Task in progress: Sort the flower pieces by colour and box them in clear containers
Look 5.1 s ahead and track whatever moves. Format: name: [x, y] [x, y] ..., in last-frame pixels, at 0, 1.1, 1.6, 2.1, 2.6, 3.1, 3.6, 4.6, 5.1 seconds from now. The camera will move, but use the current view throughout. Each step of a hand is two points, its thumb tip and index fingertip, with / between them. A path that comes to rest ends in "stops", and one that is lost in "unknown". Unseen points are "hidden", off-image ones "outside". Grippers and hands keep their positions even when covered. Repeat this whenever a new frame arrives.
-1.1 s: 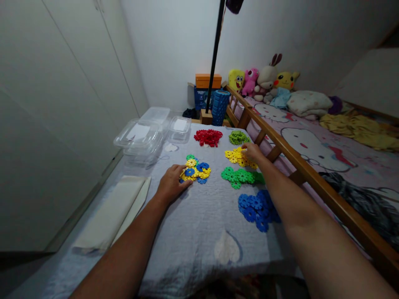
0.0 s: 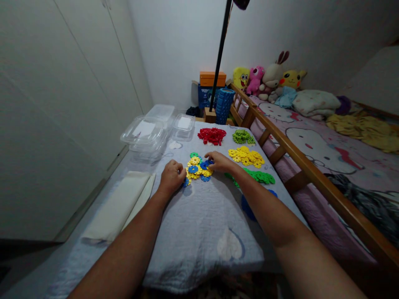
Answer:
blue flower piece: [209, 163] [269, 196] hidden hidden hidden hidden hidden hidden hidden
yellow flower piece: hidden [211, 167] [211, 167] [211, 167] [210, 167] [237, 153] [249, 151] hidden hidden
blue flower piece: [203, 165] [203, 165] [203, 165] [203, 165] [203, 165] [203, 165] [203, 165] [205, 165] [231, 170]
right hand: [211, 167]/[204, 158] [268, 205]/[260, 194] [253, 195]/[246, 185] [215, 168]/[208, 163] [212, 171]/[207, 165] [237, 156]/[236, 151] [248, 155]/[248, 149] [205, 168]/[203, 162] [233, 174]/[228, 166]

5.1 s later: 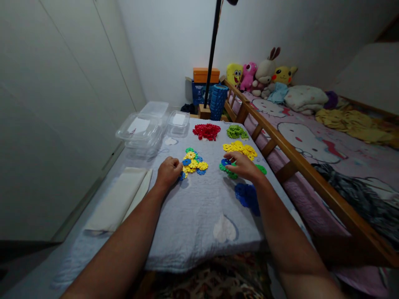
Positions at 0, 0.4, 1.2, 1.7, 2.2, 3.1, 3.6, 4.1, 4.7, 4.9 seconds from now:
blue flower piece: [225, 162] [244, 186] hidden hidden hidden hidden hidden hidden hidden hidden
yellow flower piece: hidden hidden [204, 165] [204, 165] [204, 165] [223, 152] [232, 146] hidden hidden hidden
left hand: [181, 164]/[178, 170] [181, 164]/[178, 170] [181, 165]/[179, 170] [182, 165]/[180, 171] [183, 165]/[180, 170] [188, 168]/[186, 162] [187, 166]/[185, 160] [186, 167]/[183, 156] stops
right hand: [226, 167]/[222, 159] [242, 192]/[235, 181] [232, 179]/[224, 174] [235, 183]/[225, 181] [220, 176]/[214, 174] [223, 154]/[220, 149] [232, 147]/[230, 143] [201, 166]/[199, 159] [195, 168]/[194, 163] [197, 167]/[196, 163]

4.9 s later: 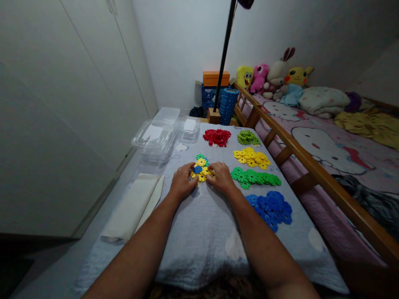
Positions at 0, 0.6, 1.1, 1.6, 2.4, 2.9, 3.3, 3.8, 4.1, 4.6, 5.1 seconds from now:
yellow flower piece: [208, 172] [248, 152] hidden hidden hidden hidden hidden hidden hidden hidden hidden
blue flower piece: [198, 169] [198, 169] [198, 169] [199, 170] [252, 191] [263, 201] hidden hidden hidden hidden hidden
yellow flower piece: hidden [213, 176] [213, 176] [213, 176] [213, 176] [213, 176] [213, 176] [212, 175] [213, 176] [232, 165] [258, 153]
left hand: [196, 177]/[196, 165] [196, 177]/[196, 166] [196, 176]/[196, 166] [193, 177]/[196, 165] [193, 176]/[194, 164] [193, 176]/[195, 165] [194, 176]/[195, 165] [194, 176]/[195, 165] [195, 177]/[196, 166] [198, 191]/[198, 170] [198, 188]/[197, 172]
right hand: [207, 175]/[207, 171] [248, 155]/[247, 153] [216, 165]/[215, 162] [199, 173]/[203, 168] [254, 194]/[251, 186] [259, 206]/[255, 197] [232, 189]/[229, 182] [213, 180]/[212, 171] [213, 180]/[212, 174] [232, 168]/[232, 162] [258, 154]/[257, 152]

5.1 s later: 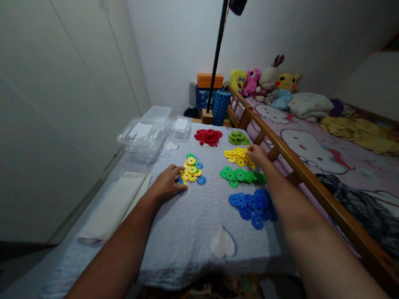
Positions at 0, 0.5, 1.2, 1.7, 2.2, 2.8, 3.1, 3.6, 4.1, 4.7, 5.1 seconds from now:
yellow flower piece: hidden hidden [196, 169] [216, 156] [249, 153] hidden hidden hidden hidden hidden hidden
green flower piece: hidden hidden hidden [197, 169] [197, 169] [197, 169] [197, 168] [198, 167] [242, 170] [237, 171] hidden
right hand: [248, 154]/[247, 151] [248, 148]/[245, 148] [196, 175]/[196, 168] [216, 161]/[215, 154] [248, 156]/[248, 153] [223, 160]/[221, 157] [199, 173]/[199, 168] [200, 170]/[199, 165] [242, 172]/[240, 167] [236, 173]/[233, 167] [204, 182]/[204, 174]

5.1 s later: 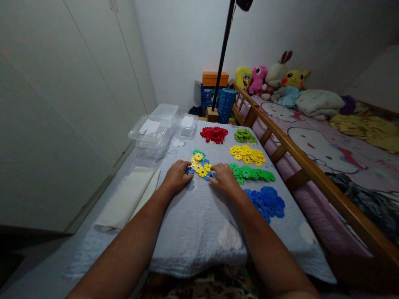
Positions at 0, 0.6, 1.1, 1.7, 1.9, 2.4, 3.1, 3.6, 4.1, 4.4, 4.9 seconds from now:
yellow flower piece: [208, 168] [209, 169] [216, 162] [243, 149] [240, 148] hidden hidden hidden hidden hidden hidden
yellow flower piece: [198, 156] [198, 156] [198, 156] [198, 156] [198, 156] [199, 155] [210, 156] [247, 148] [248, 148] hidden hidden
left hand: [191, 175]/[193, 166] [195, 177]/[195, 166] [208, 184]/[199, 158] [206, 177]/[200, 157] [203, 174]/[198, 157] [195, 169]/[188, 153] [193, 168]/[187, 153] [197, 170]/[190, 155] [200, 173]/[193, 157] [201, 176]/[194, 157] [200, 177]/[194, 158]
right hand: [211, 178]/[210, 170] [209, 172]/[207, 168] [217, 164]/[215, 159] [243, 151]/[241, 149] [241, 149]/[238, 148] [197, 160]/[197, 152] [208, 160]/[207, 154] [246, 150]/[245, 147] [248, 148]/[246, 146] [214, 153]/[212, 151] [206, 159]/[204, 154]

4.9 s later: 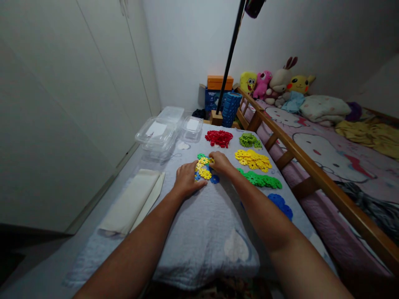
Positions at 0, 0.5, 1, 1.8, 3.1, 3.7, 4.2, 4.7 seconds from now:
yellow flower piece: [211, 161] [251, 153] [255, 154] hidden hidden hidden hidden hidden
yellow flower piece: [207, 174] [207, 174] [207, 174] [206, 174] [265, 158] [256, 154] hidden hidden
blue flower piece: [214, 179] [214, 179] [214, 179] [214, 179] [214, 179] [214, 179] [215, 177] [234, 177]
left hand: [205, 182]/[199, 162] [203, 180]/[200, 164] [203, 180]/[201, 168] [199, 181]/[197, 169] [199, 179]/[199, 172] [196, 181]/[199, 171] [193, 183]/[200, 171] [196, 180]/[199, 172]
right hand: [211, 163]/[209, 157] [251, 155]/[248, 150] [254, 156]/[253, 152] [206, 179]/[205, 172] [265, 162]/[263, 156] [254, 154]/[252, 150] [216, 182]/[213, 174] [235, 181]/[230, 172]

